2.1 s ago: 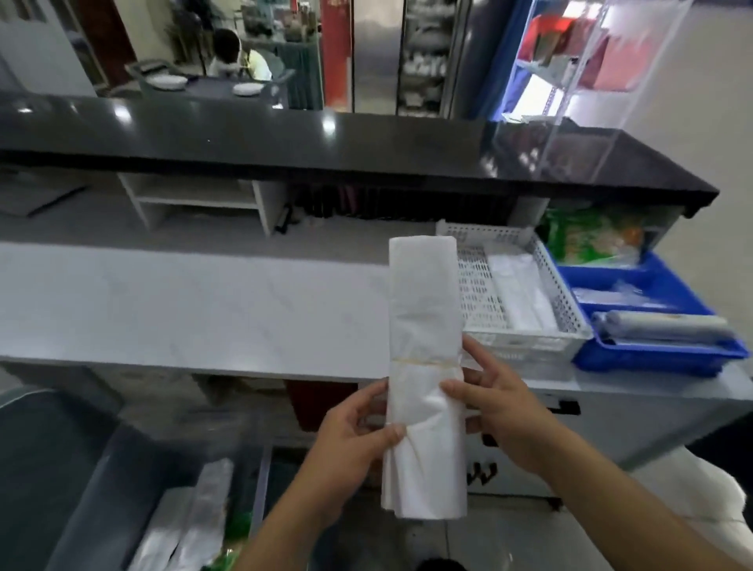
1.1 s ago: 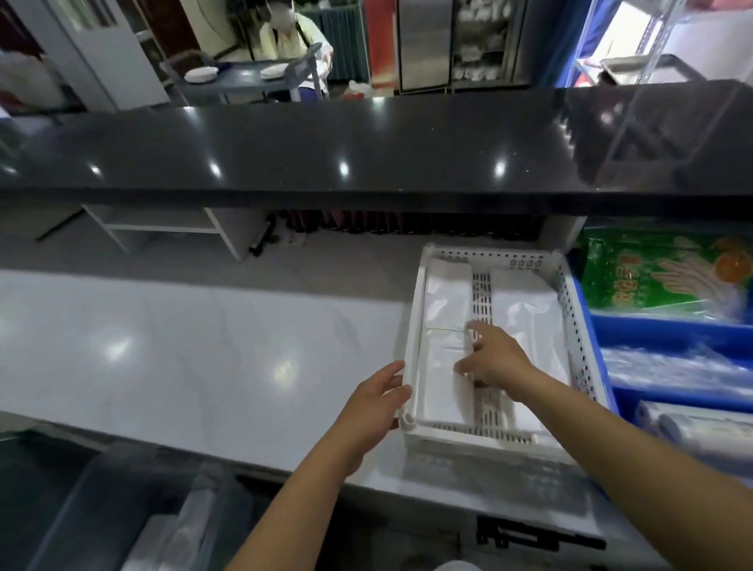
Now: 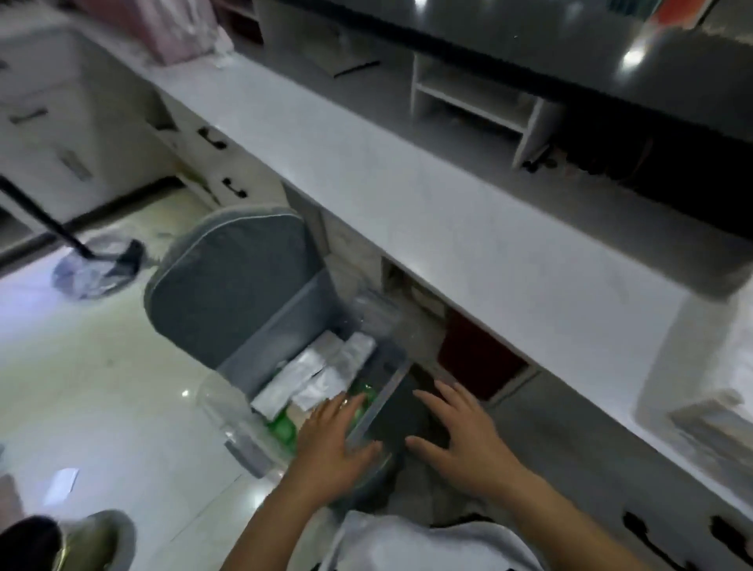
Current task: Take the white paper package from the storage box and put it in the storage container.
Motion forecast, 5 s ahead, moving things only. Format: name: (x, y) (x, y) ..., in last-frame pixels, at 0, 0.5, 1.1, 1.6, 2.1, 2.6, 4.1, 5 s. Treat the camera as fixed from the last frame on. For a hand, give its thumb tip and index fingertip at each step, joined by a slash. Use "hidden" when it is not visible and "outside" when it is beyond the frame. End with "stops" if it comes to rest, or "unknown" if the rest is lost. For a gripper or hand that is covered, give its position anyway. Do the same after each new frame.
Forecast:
translucent plastic bag bundle: (338, 371) (338, 371) (338, 371) (348, 370) (359, 369) (375, 378) outside outside
left hand: (383, 436)/(366, 386) (296, 453)/(285, 422) (316, 406)/(307, 385) (319, 416)/(315, 394) (313, 385)/(313, 374) (329, 382)/(330, 374) outside/(595, 519) outside
right hand: (408, 434)/(416, 383) (330, 423)/(338, 391) (341, 365)/(340, 372) unknown

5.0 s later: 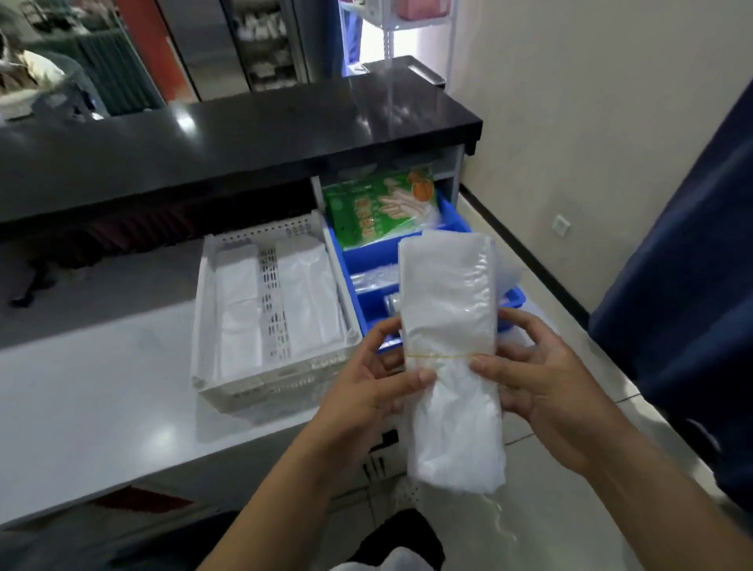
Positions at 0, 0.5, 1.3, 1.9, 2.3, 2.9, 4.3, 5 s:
translucent plastic bag bundle: (452, 359) (436, 225) (378, 257) (398, 255) (404, 255) (404, 251) hidden hidden
left hand: (437, 380)/(418, 324) (417, 249)/(411, 220) (359, 311)/(337, 293) (377, 263)/(367, 240) (378, 263)/(379, 255) (363, 246)/(367, 238) outside outside
right hand: (474, 370)/(478, 324) (448, 234)/(440, 213) (404, 251)/(398, 252) (421, 249)/(410, 244) (442, 231)/(435, 238) (446, 239)/(433, 237) outside outside

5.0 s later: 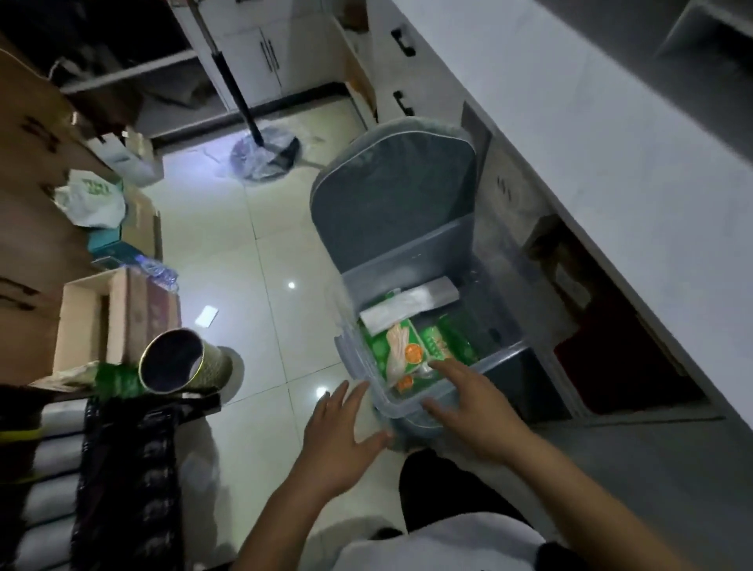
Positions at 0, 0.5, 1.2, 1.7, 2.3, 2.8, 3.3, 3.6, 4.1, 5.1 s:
white rubber-banded bag bundle: (408, 305) (408, 305) (419, 301) (419, 317) (477, 295) (499, 376) outside outside outside outside
left hand: (390, 428)/(366, 379) (398, 335)/(396, 309) (409, 331)/(406, 305) (400, 328)/(400, 320) (434, 324)/(449, 286) (438, 390)/(486, 349) outside outside outside outside
right hand: (424, 406)/(430, 366) (419, 379)/(424, 361) (408, 361)/(413, 349) (440, 358)/(442, 346) (514, 289)/(502, 284) (510, 379)/(539, 361) outside outside outside outside

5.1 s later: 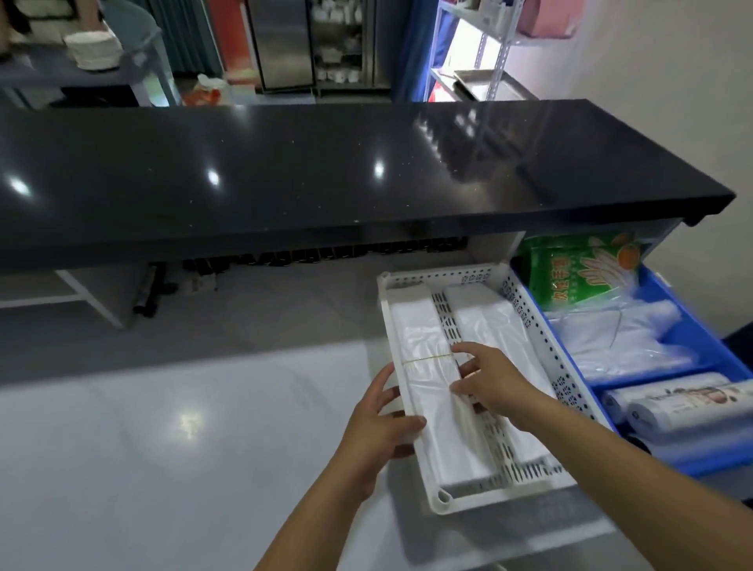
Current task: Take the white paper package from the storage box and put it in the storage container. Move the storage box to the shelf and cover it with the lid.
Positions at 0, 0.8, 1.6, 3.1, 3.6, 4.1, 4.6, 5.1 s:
left hand: (423, 421)/(399, 364) (421, 457)/(368, 401) outside outside unknown
right hand: (451, 389)/(448, 349) (475, 444)/(469, 381) outside outside outside outside outside outside

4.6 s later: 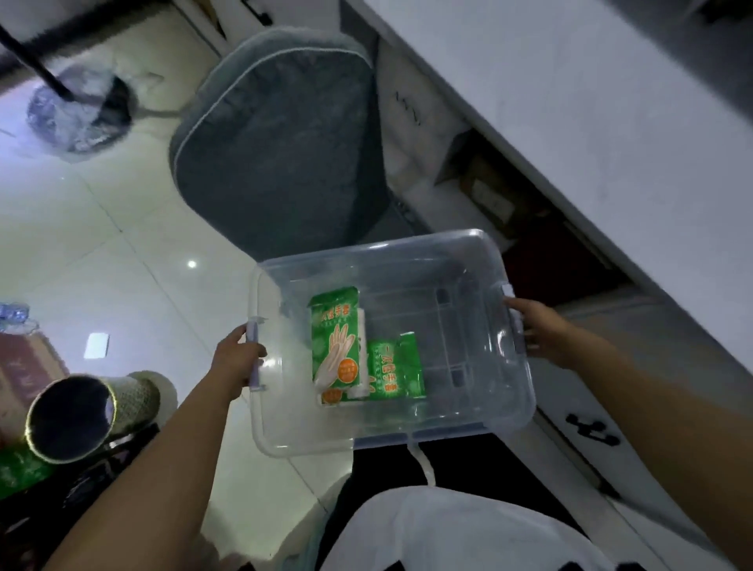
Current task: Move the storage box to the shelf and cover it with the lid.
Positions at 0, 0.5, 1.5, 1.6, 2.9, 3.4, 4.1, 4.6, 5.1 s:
clear plastic storage box: (391, 344) (579, 475) outside outside outside outside outside outside outside
left hand: (262, 355)/(257, 329) (474, 361)/(479, 354) outside outside outside outside outside outside outside
right hand: (496, 298)/(496, 311) (727, 564)/(694, 563) outside outside outside outside outside outside outside

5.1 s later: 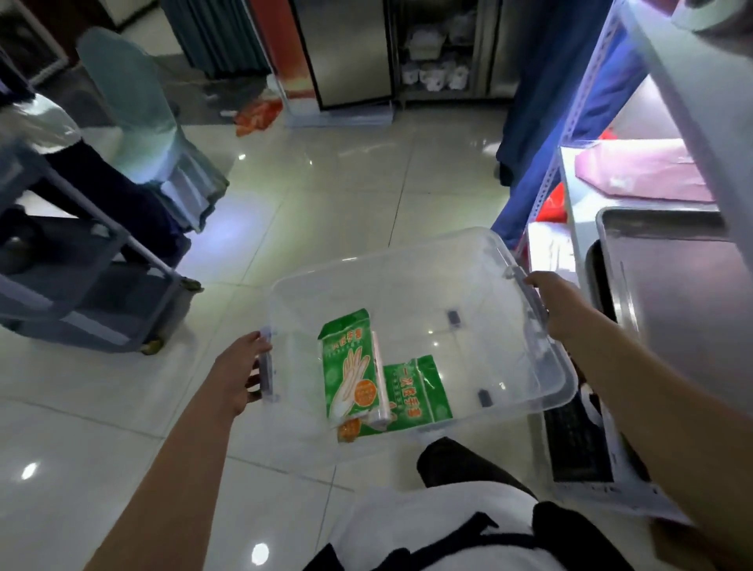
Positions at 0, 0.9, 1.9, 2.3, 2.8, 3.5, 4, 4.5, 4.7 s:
clear plastic storage box: (414, 347) (410, 174) (442, 246) (462, 280) (465, 290) stops
clear plastic lid: hidden hidden (573, 278) (573, 278) (573, 278) (573, 278) (573, 278) (513, 266) (496, 256)
left hand: (273, 340)/(273, 335) (356, 133)/(362, 136) (453, 195)/(465, 198) (471, 231)/(483, 233) (482, 246)/(490, 243) (504, 255)/(523, 247) (532, 266)/(555, 255) (484, 235)/(491, 241) (486, 218)/(490, 215)
right hand: (522, 282)/(522, 288) (490, 188)/(486, 194) (448, 287)/(444, 289) (454, 318)/(466, 326) (473, 332)/(478, 341) (495, 310)/(509, 321) (521, 307)/(553, 315) (484, 316)/(488, 311) (480, 296)/(486, 292)

